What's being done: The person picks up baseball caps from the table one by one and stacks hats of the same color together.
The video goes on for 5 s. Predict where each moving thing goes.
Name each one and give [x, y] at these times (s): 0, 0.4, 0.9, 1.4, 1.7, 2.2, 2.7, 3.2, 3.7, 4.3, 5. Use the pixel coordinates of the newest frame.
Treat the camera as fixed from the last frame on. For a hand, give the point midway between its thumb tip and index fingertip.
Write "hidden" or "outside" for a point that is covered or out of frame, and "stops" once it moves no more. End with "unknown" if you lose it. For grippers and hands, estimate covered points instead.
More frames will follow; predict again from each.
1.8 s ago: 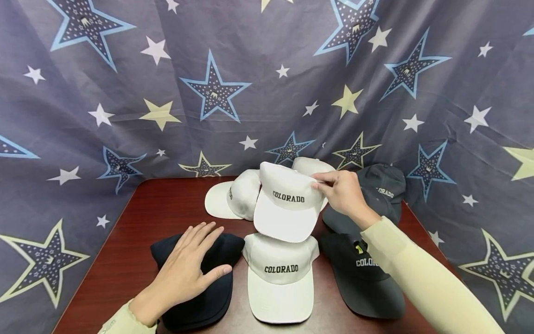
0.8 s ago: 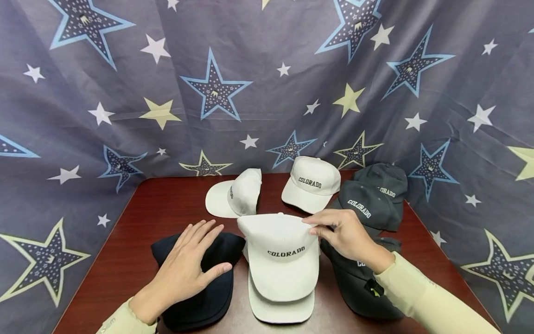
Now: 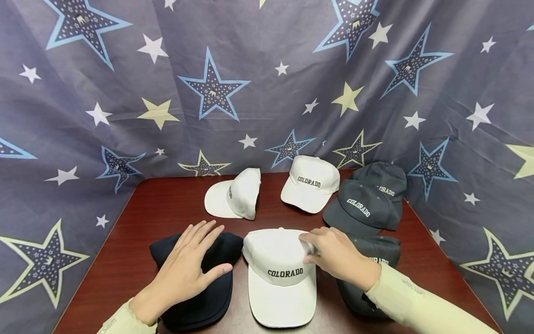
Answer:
white Colorado baseball cap: [235, 196] [235, 196] [235, 196] [235, 196] [235, 196] [235, 196] [246, 199] [246, 200] [249, 205] [248, 206] [243, 206]
left hand: [222, 244] [223, 244] [227, 236] [230, 215] [231, 202] [235, 189] [240, 184] [242, 189] [242, 197] [240, 196] [234, 193]
right hand: [295, 249] [294, 247] [298, 243] [307, 236] [310, 233] [313, 233] [316, 233] [320, 233] stops

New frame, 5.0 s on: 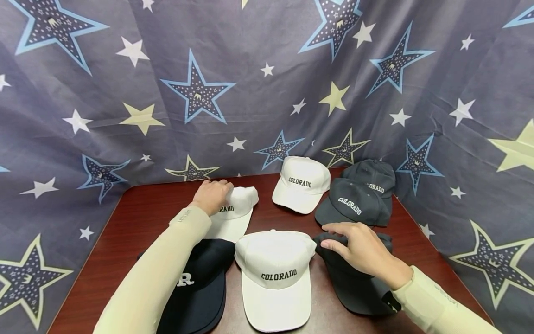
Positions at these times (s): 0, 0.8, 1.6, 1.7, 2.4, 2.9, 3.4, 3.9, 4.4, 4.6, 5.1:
white Colorado baseball cap: [231, 212] [233, 192] [255, 201] [259, 205] [272, 238] [276, 255] [279, 277] [278, 280] stops
left hand: [224, 197] [225, 174] [250, 174] [255, 178] [273, 211] [279, 227] [281, 247] [280, 251] [282, 249] [281, 242] [257, 229]
right hand: [314, 235] [316, 233] [322, 233] [323, 232] [327, 231] [328, 232] [327, 232] [326, 234] [325, 233] [325, 232] [326, 228]

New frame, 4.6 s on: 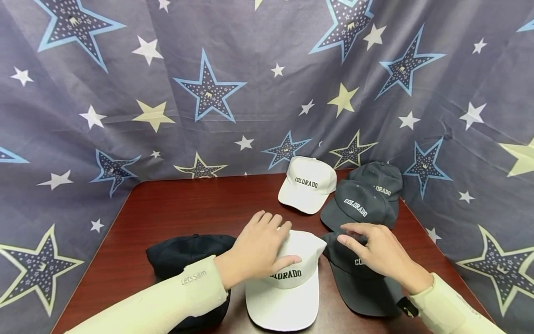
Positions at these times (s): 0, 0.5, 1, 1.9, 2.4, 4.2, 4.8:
dark gray Colorado baseball cap: [357, 207] [357, 207] [357, 207] [357, 207] [357, 207] [355, 205] [361, 192]
left hand: [288, 240] [264, 226] [240, 223] [214, 233] [210, 237] [211, 239] unknown
right hand: [331, 231] [332, 228] [333, 221] [347, 201] [356, 192] [359, 191] [370, 176]

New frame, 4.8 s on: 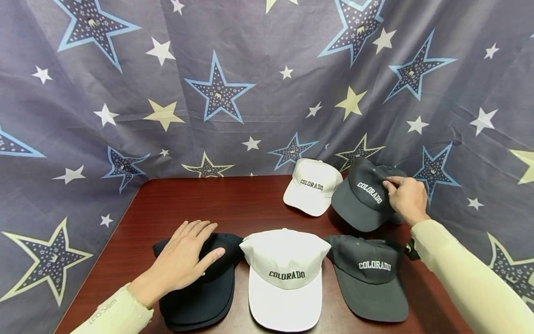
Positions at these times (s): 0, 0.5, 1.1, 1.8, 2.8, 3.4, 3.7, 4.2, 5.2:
dark gray Colorado baseball cap: [367, 195] [372, 198] [377, 218] [379, 246] [371, 272] [370, 273] [369, 273] [363, 275] [363, 275]
right hand: [376, 179] [383, 179] [382, 194] [383, 219] [371, 240] [370, 242] [369, 240] [362, 227] [335, 187]

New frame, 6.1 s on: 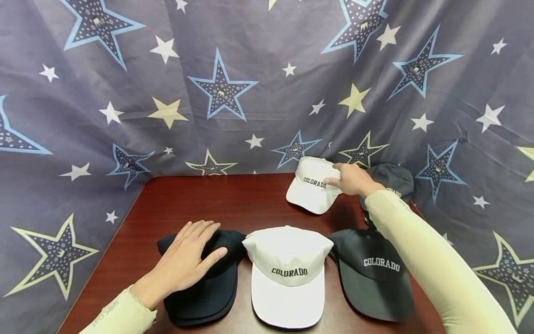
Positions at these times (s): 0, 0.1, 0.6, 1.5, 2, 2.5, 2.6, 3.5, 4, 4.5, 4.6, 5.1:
white Colorado baseball cap: [315, 185] [315, 185] [313, 185] [309, 193] [306, 199] [307, 194] [308, 192] [306, 180] [303, 197] [299, 227] [298, 229] [294, 242]
right hand: [321, 172] [319, 171] [315, 172] [310, 182] [309, 189] [306, 178] [306, 176] [311, 162] [308, 176] [300, 201] [299, 205] [295, 218]

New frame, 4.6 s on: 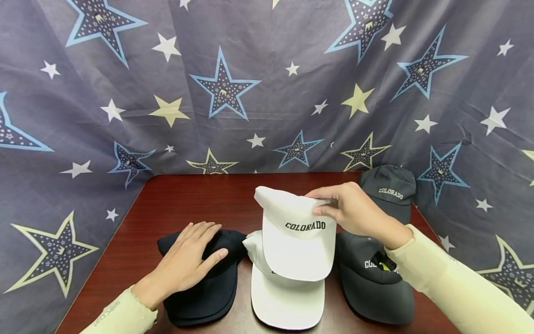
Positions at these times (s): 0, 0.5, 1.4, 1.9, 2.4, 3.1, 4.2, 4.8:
white Colorado baseball cap: [300, 231] [296, 243] [290, 259] [287, 263] [287, 267] [290, 285] [291, 275] [292, 276]
right hand: [300, 206] [297, 219] [290, 236] [287, 239] [285, 249] [284, 249] [294, 227] [298, 223]

